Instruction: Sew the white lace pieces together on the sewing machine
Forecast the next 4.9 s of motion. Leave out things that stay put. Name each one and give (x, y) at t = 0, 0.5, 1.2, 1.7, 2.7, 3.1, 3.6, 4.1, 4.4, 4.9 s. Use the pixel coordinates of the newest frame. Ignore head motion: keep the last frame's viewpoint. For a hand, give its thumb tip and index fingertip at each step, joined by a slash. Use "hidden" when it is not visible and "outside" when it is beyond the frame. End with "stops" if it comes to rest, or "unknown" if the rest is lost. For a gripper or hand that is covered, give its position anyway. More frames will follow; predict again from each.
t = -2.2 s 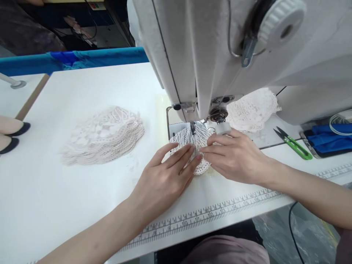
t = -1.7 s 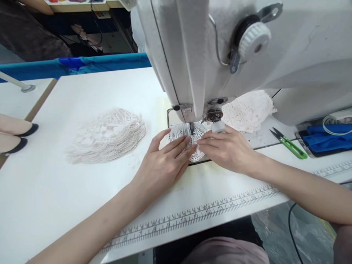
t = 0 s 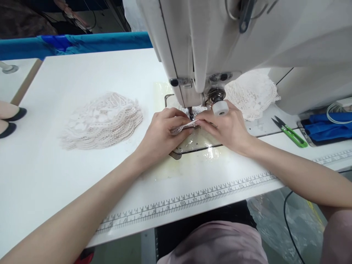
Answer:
white lace piece: (188, 121) (189, 122) (187, 121) (185, 113) (182, 109) (180, 106) (179, 105) (195, 138) (197, 141) (197, 138)
left hand: (192, 128)/(194, 126) (190, 133)/(193, 134) (187, 141)/(198, 134) (187, 137)/(195, 128) (187, 133)/(193, 124) (185, 130)/(191, 120) (184, 130)/(186, 116) (182, 134)/(194, 128) (192, 142)/(195, 127) (191, 140)/(195, 126)
right hand: (198, 118)/(198, 123) (198, 125)/(198, 131) (203, 128)/(198, 136) (199, 132)/(197, 130) (199, 129)/(196, 126) (199, 129)/(194, 124) (201, 127)/(195, 125) (206, 127)/(196, 130) (206, 128)/(199, 128) (204, 127)/(199, 125)

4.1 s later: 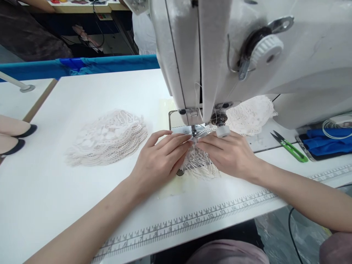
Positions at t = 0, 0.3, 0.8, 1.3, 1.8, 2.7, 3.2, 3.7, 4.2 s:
white lace piece: (199, 154) (201, 156) (201, 153) (202, 152) (197, 144) (197, 146) (197, 141) (193, 135) (190, 132)
left hand: (187, 151)/(198, 145) (196, 158)/(199, 143) (195, 155)/(199, 142) (196, 157)/(200, 144) (194, 161)/(198, 152) (189, 156)/(197, 146) (192, 161)/(199, 150) (195, 156)/(197, 142) (194, 158)/(196, 145)
right hand: (210, 144)/(200, 146) (209, 143)/(202, 143) (207, 142)/(202, 140) (209, 142)/(201, 140) (207, 151)/(201, 149) (209, 145)/(201, 149) (207, 149)/(200, 149) (209, 144)/(199, 144) (211, 144)/(199, 144)

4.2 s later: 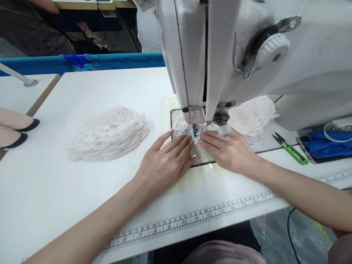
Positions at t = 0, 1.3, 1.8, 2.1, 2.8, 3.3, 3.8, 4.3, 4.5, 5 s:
white lace piece: (191, 131) (184, 164) (193, 175) (192, 167) (186, 168) (189, 169) (188, 177) (191, 178) (190, 171) (187, 158)
left hand: (194, 157)/(197, 144) (191, 163)/(203, 154) (192, 151)/(187, 155) (200, 164)/(193, 151) (191, 155)/(191, 156) (188, 158)/(192, 159) (194, 165)/(200, 160) (198, 166)/(198, 168) (198, 162)/(187, 175) (193, 163)/(201, 162)
right hand: (212, 143)/(200, 143) (217, 134)/(205, 135) (201, 166)/(203, 165) (203, 164)/(200, 160) (202, 156)/(199, 152) (205, 157)/(196, 156) (207, 172)/(202, 181) (199, 162)/(200, 164) (200, 153)/(199, 158) (199, 146)/(200, 149)

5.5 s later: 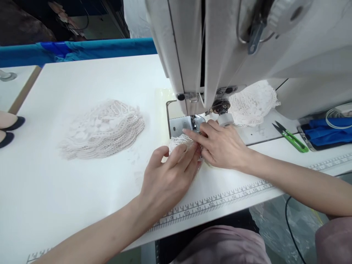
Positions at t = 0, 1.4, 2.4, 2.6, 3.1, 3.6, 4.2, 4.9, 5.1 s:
white lace piece: (183, 148) (183, 138) (180, 134) (184, 130) (193, 127) (183, 131) (180, 126) (177, 128) (176, 126)
left hand: (193, 157)/(200, 152) (195, 149)/(201, 140) (189, 159)/(191, 151) (176, 143)/(189, 143) (193, 133)/(191, 146) (192, 150)/(199, 144) (190, 140)/(197, 135) (194, 150)/(200, 141) (194, 148)/(199, 138)
right hand: (201, 143)/(187, 130) (212, 137)/(203, 132) (208, 135)/(204, 141) (203, 134)/(199, 136) (203, 127)/(200, 129) (209, 135)/(203, 140) (206, 129)/(203, 135) (202, 140)/(202, 138) (203, 136)/(203, 136)

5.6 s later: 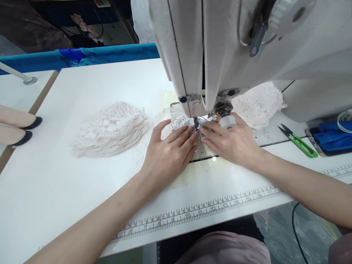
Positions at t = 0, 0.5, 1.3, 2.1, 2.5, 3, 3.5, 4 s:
white lace piece: (176, 122) (176, 121) (188, 141) (202, 140) (205, 136) (206, 134) (207, 132) (207, 131)
left hand: (196, 145)/(203, 137) (197, 144)/(203, 135) (183, 141)/(189, 137) (181, 141)/(197, 136) (189, 145)/(203, 140) (189, 147)/(203, 141) (191, 150)/(204, 143) (192, 154)/(205, 148)
right hand: (205, 136)/(205, 132) (206, 135)/(204, 130) (202, 150)/(203, 151) (204, 142)/(207, 135) (211, 137)/(204, 124) (212, 135)/(204, 121) (213, 138)/(205, 139) (212, 140)/(206, 143)

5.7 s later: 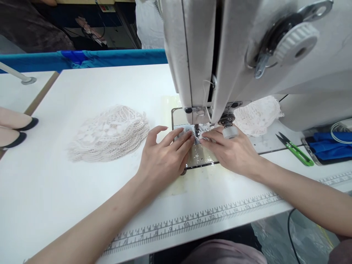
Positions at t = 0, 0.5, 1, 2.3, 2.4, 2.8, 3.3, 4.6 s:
white lace piece: (206, 131) (205, 129) (204, 129) outside outside (55, 147) (76, 140) (109, 131)
left hand: (187, 146)/(198, 139) (189, 143)/(196, 134) (189, 144)/(194, 132) (7, 151)/outside outside (69, 151)/(76, 148) (107, 162)/(114, 134) (205, 163)/(215, 156)
right hand: (216, 141)/(203, 141) (213, 139)/(202, 139) (209, 144)/(204, 137) (75, 151)/(98, 150) (61, 111)/(65, 110) (124, 135)/(118, 135) (135, 136)/(123, 133) (254, 123)/(249, 124)

